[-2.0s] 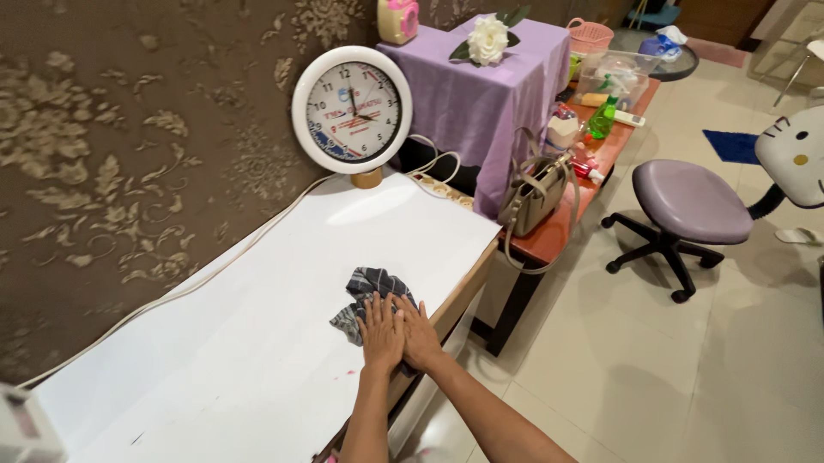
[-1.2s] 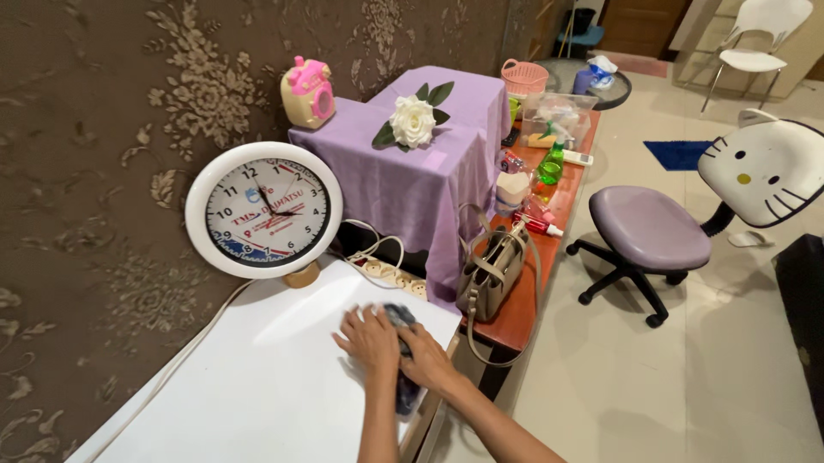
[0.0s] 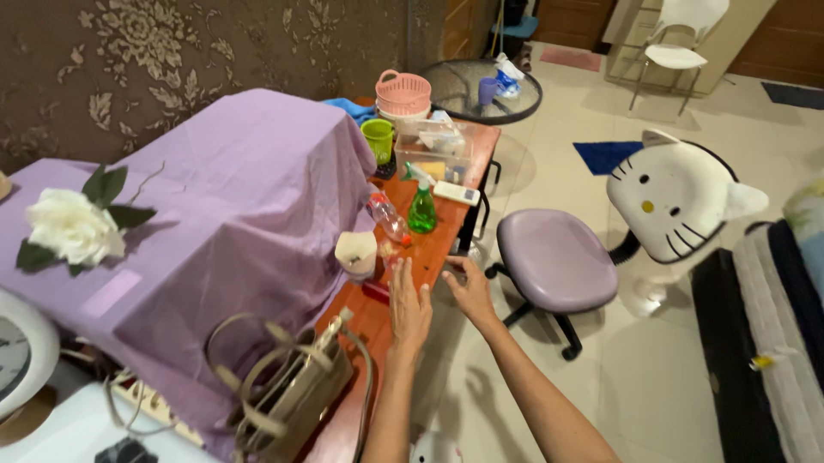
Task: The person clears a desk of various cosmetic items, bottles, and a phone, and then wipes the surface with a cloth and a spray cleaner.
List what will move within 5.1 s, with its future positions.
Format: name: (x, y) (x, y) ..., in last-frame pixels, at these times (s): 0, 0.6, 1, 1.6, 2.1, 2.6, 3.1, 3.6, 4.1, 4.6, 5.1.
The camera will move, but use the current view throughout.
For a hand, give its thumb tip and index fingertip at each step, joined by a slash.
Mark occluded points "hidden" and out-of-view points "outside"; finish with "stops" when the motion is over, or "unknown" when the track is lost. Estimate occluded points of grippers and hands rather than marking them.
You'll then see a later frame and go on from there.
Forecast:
green spray bottle: (422, 208) (422, 212) (410, 208) (418, 230) (382, 374) outside outside outside outside outside hidden
left hand: (425, 285)/(405, 257) (408, 229)/(392, 208) (403, 236)/(381, 218) (405, 315)/(377, 301) (415, 391)/(341, 386) outside outside outside outside outside unknown
right hand: (445, 273)/(449, 258) (421, 213)/(434, 197) (408, 203)/(414, 191) (409, 219)/(415, 211) (375, 356)/(353, 347) outside outside outside outside unknown

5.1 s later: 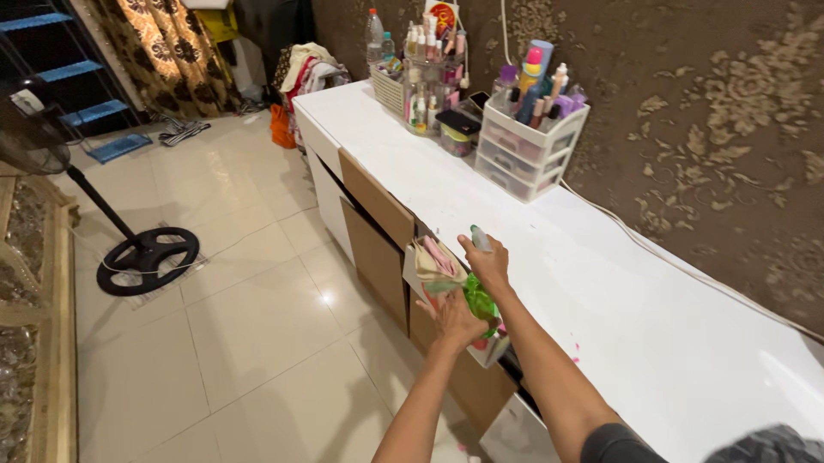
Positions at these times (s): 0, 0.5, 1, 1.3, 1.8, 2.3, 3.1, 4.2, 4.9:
green spray bottle: (479, 295) (437, 226) (400, 194) (374, 175) (349, 147) (343, 131) (339, 124) (486, 189) (648, 341)
left hand: (496, 323)/(457, 276) (457, 248)/(428, 230) (415, 213)/(394, 200) (387, 192)/(366, 179) (359, 161)/(339, 147) (352, 141)/(336, 137) (348, 142)/(334, 126) (490, 213)/(490, 176) (641, 367)/(662, 314)
right hand: (460, 237)/(469, 252) (417, 183)/(427, 197) (380, 154)/(391, 167) (358, 134)/(368, 147) (336, 114)/(346, 125) (327, 103)/(338, 113) (331, 110)/(345, 113) (488, 177)/(504, 181) (657, 324)/(684, 340)

